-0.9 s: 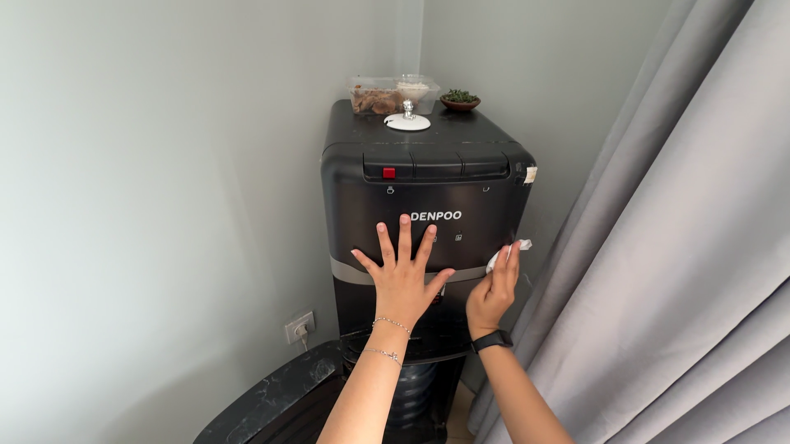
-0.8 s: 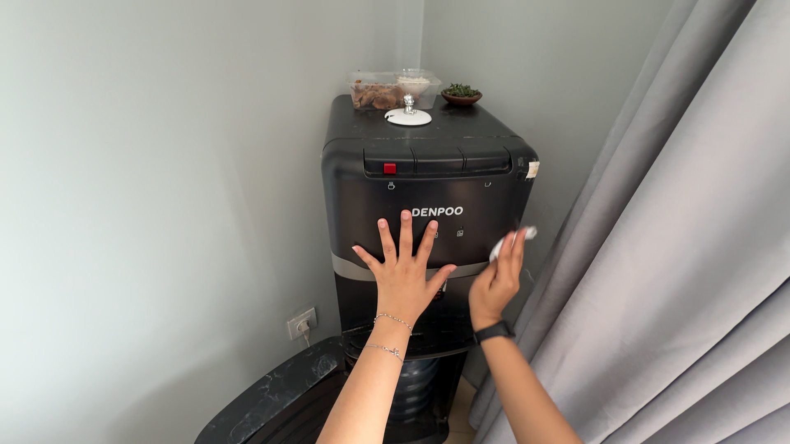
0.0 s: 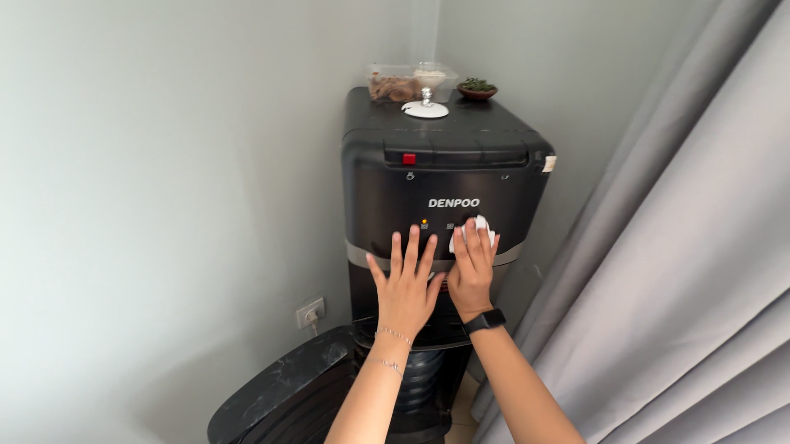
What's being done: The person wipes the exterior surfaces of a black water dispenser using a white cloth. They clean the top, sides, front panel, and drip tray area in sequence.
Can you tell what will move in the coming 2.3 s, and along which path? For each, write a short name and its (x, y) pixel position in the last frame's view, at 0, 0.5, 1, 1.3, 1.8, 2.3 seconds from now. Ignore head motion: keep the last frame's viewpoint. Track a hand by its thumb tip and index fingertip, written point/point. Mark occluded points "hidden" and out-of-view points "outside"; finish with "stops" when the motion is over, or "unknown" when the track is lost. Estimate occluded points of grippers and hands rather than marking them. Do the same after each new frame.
white cloth: (475, 234) (401, 297) (410, 312) (416, 313) (434, 313) (414, 313)
left hand: (441, 275)/(432, 236) (402, 348)/(379, 318) (403, 349)/(374, 321) stops
right hand: (465, 254)/(457, 229) (409, 316)/(393, 293) (424, 324)/(407, 313) (424, 327)/(412, 313) (445, 324)/(430, 311) (423, 326)/(411, 312)

